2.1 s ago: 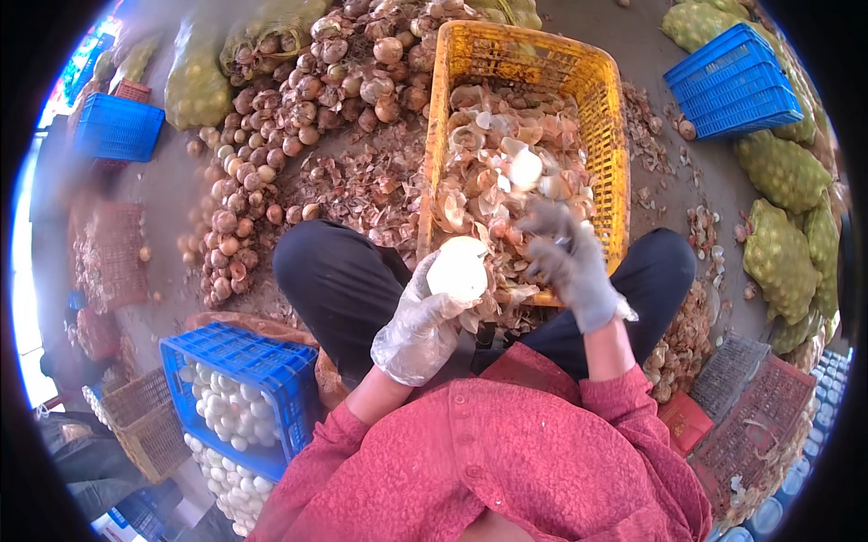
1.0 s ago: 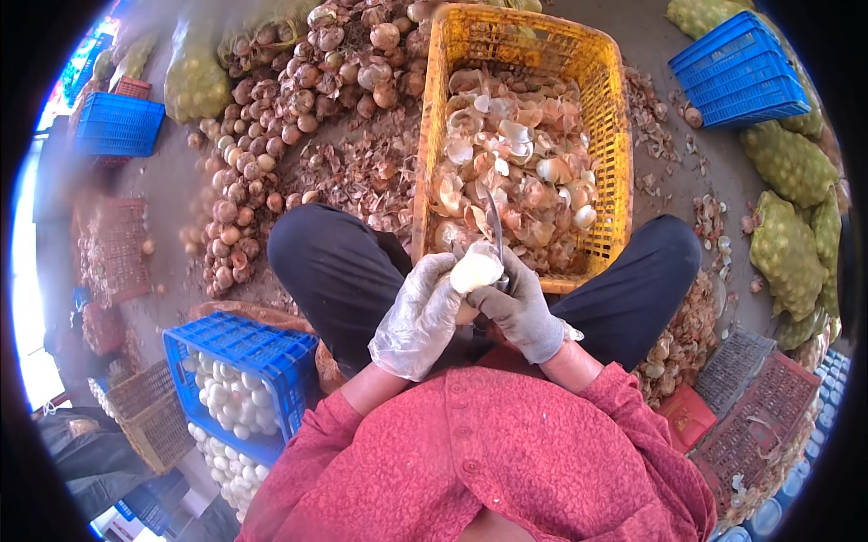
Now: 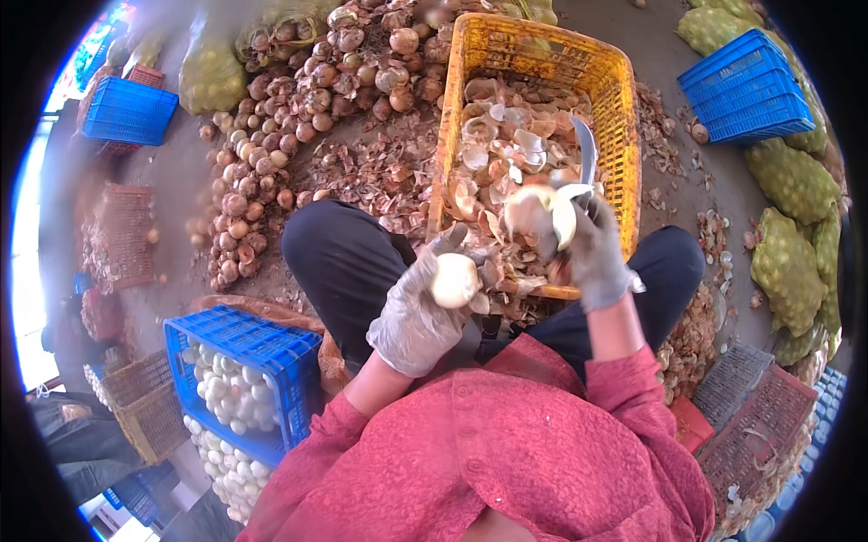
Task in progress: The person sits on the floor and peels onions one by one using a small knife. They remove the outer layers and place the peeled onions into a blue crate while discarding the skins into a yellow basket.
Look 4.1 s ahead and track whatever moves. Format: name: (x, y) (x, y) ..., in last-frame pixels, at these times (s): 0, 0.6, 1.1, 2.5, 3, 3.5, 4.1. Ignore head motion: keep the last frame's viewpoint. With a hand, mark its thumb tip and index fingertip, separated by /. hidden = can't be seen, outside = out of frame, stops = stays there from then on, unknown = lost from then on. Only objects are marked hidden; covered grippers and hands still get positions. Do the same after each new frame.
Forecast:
small curved knife: (586, 163) (518, 305) (486, 315) (533, 207) (432, 251) (473, 280) (553, 223)
onion: (454, 280) (443, 276) (462, 298) hidden hidden hidden hidden
onion: hidden hidden hidden (323, 198) (342, 202) (428, 265) (468, 292)
left hand: (427, 256)/(464, 230) (458, 292)/(439, 248) (480, 327)/(461, 271) (321, 195)/(323, 189) (352, 216)/(330, 175) (445, 272)/(436, 249) (480, 287)/(473, 258)
right hand: (551, 202)/(544, 192) (484, 314)/(484, 291) (499, 312)/(499, 300) (516, 213)/(511, 198) (424, 268)/(411, 259) (475, 293)/(471, 284) (505, 269)/(485, 262)

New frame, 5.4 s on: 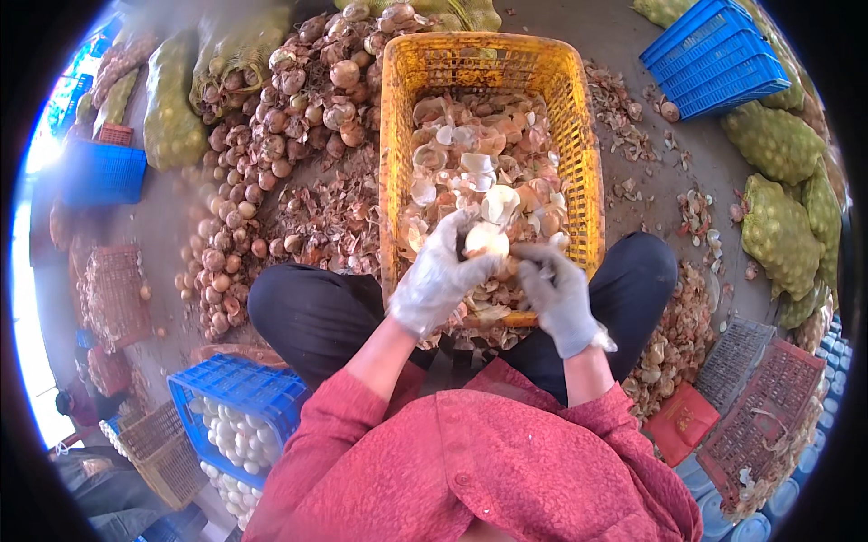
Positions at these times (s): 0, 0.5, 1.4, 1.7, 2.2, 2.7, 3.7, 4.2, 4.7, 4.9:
small curved knife: (542, 268) (472, 328) (469, 348) (470, 348) (484, 271) (494, 283) (517, 256) (510, 299) (592, 208) (566, 250)
onion: (486, 244) (456, 322) (408, 331) (384, 288) (392, 302) (424, 292) (448, 335) (430, 320) (440, 337) (424, 330)
left hand: (504, 259)/(481, 219) (478, 352)/(471, 302) (435, 348)/(403, 294) (401, 308)/(383, 270) (406, 312)/(378, 272) (419, 321)/(412, 275) (461, 363)/(437, 296) (440, 332)/(427, 287) (444, 360)/(449, 294) (423, 355)/(435, 290)
right hand: (523, 268)/(520, 253) (489, 350)/(491, 334) (451, 362)/(447, 359) (453, 356)/(448, 353) (451, 312)/(442, 314) (447, 318)/(444, 305) (467, 302)/(448, 290) (473, 330)/(452, 315) (543, 233)/(536, 226) (529, 257)/(534, 218)

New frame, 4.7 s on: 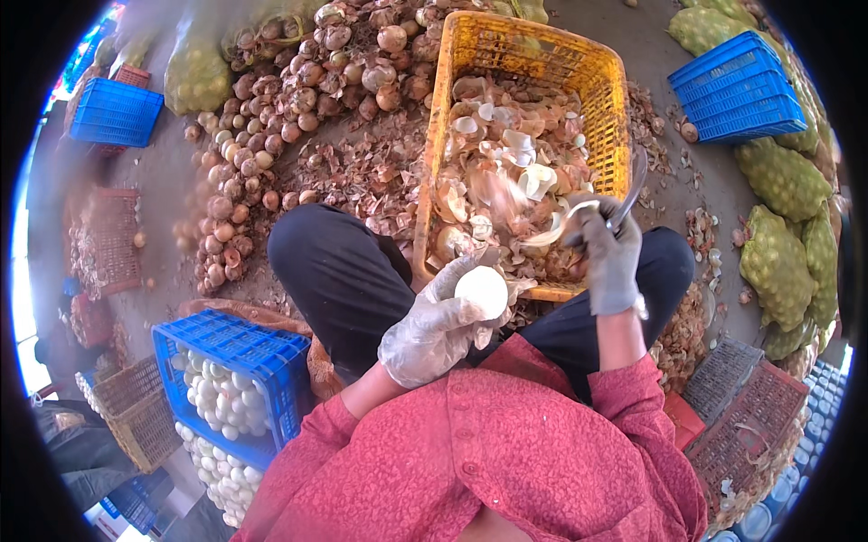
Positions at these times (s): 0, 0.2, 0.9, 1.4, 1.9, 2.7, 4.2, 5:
small curved knife: (631, 192) (602, 229) (525, 228) (532, 179) (553, 226) (535, 205) (464, 284) (557, 208)
onion: (480, 293) (465, 284) (459, 296) hidden hidden hidden hidden hidden
onion: hidden hidden hidden hidden hidden (334, 166) (417, 270) (453, 286)
left hand: (486, 314)/(490, 253) (466, 307)/(476, 247) (463, 322)/(447, 248) (223, 369)/(194, 376) (306, 155)/(290, 149) (330, 163)/(333, 157) (411, 280)/(403, 241) (470, 311)/(452, 250)
right hand: (585, 208)/(577, 202) (568, 230)/(574, 195) (494, 253)/(489, 251) (517, 211)/(516, 204) (542, 247)/(539, 248) (520, 205)/(520, 193) (466, 297)/(467, 287) (499, 273)/(486, 260)

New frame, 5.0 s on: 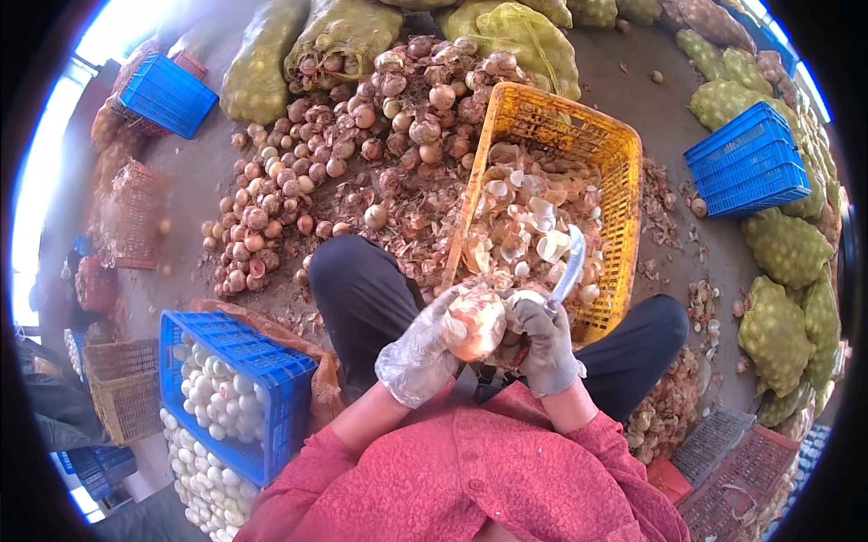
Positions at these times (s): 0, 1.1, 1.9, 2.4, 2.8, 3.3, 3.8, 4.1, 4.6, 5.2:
small curved knife: (570, 268) (527, 321) (475, 345) (502, 349) (472, 359) (527, 303) (499, 356) (499, 355) (515, 307) (575, 285)
onion: (473, 325) (457, 290) (474, 330) (469, 347) (465, 339) (473, 326) (473, 322) (466, 308) (465, 317) (489, 324)
left hand: (487, 347)/(477, 295) (469, 313)/(460, 250) (494, 370)/(465, 288) (477, 391)/(474, 296) (483, 378)/(458, 294) (478, 343)/(459, 291) (462, 286)/(465, 277) (469, 284)/(464, 276) (446, 284)/(458, 285) (500, 336)/(474, 287)
right hand: (514, 320)/(504, 308) (510, 326)/(515, 319) (490, 373)/(501, 363) (506, 354)/(516, 355) (486, 383)/(490, 372) (501, 333)/(488, 319) (495, 373)/(496, 371) (505, 369)/(508, 360) (494, 331)/(485, 337) (521, 319)/(515, 308)

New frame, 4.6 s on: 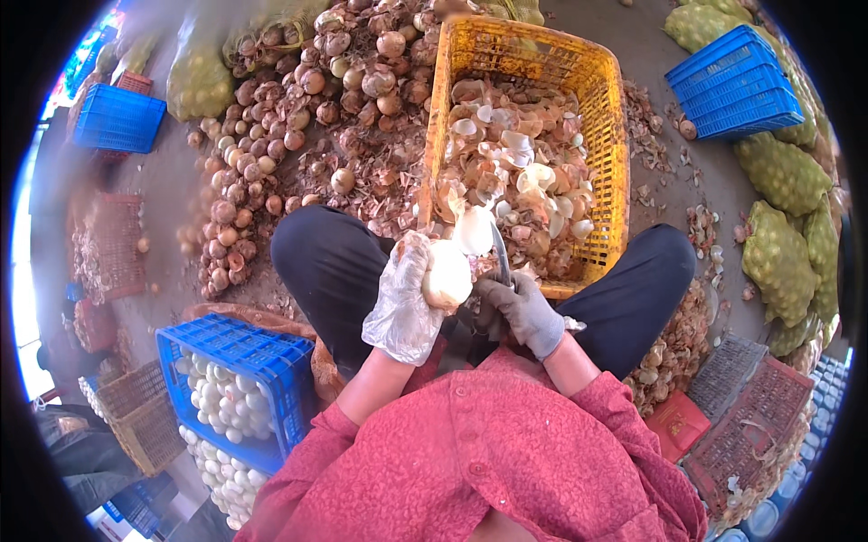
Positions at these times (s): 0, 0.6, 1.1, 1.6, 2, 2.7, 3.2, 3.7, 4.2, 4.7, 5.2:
small curved knife: (500, 255) (564, 223) (553, 268) (515, 259) (553, 242) (546, 242) (554, 251) (556, 282) (547, 223) (595, 159) (511, 128)
onion: (445, 275) (471, 280) (473, 300) (487, 313) (485, 299) (483, 307) (472, 302) (466, 313) (458, 341) hidden hidden
left hand: (417, 242)/(432, 240) (483, 294)/(450, 240) (494, 326)/(469, 247) (512, 356)/(498, 263) (494, 318)/(486, 244) (500, 333)/(490, 262) (491, 328)/(476, 256) (482, 341)/(478, 266) (461, 360)/(480, 274) (220, 358)/(218, 357) (370, 147)/(344, 129)
right hand: (481, 285)/(472, 292) (508, 268)/(500, 256) (521, 286)/(516, 247) (492, 336)/(480, 282) (514, 279)/(506, 265) (510, 290)/(507, 279) (516, 302)/(513, 286) (528, 310)/(519, 260) (518, 293)/(503, 269) (576, 164)/(576, 147) (569, 261)/(571, 252)

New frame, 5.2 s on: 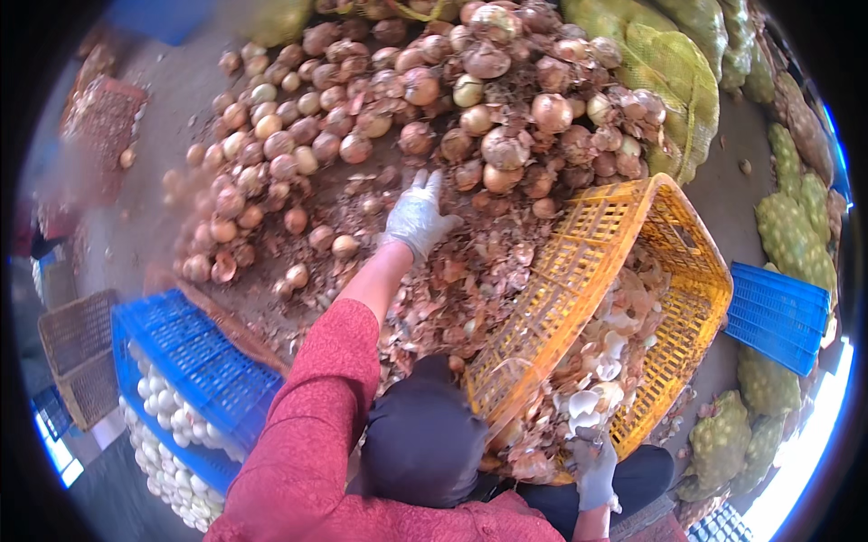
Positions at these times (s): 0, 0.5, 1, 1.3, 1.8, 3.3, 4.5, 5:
small curved knife: (634, 373) (582, 321) (533, 514) (523, 501) (522, 486) (576, 490) (575, 493) (511, 491)
onion: hidden (524, 352) (499, 508) (505, 512) (507, 525) (526, 516) (523, 517) (508, 515)
left hand: (452, 219)/(430, 174) (520, 402)/(532, 281) (501, 538)/(508, 455) (494, 539)/(529, 469) outside/(529, 472) (540, 514)/(551, 487) (543, 541)/(546, 468) (517, 539)/(522, 473)
right hand: (581, 441)/(584, 431) (546, 379)/(550, 328) (530, 532)/(522, 523) (517, 521)/(512, 512) (530, 501)/(542, 494) (546, 508)/(563, 491) (544, 503)/(552, 492) (503, 508)/(510, 503)

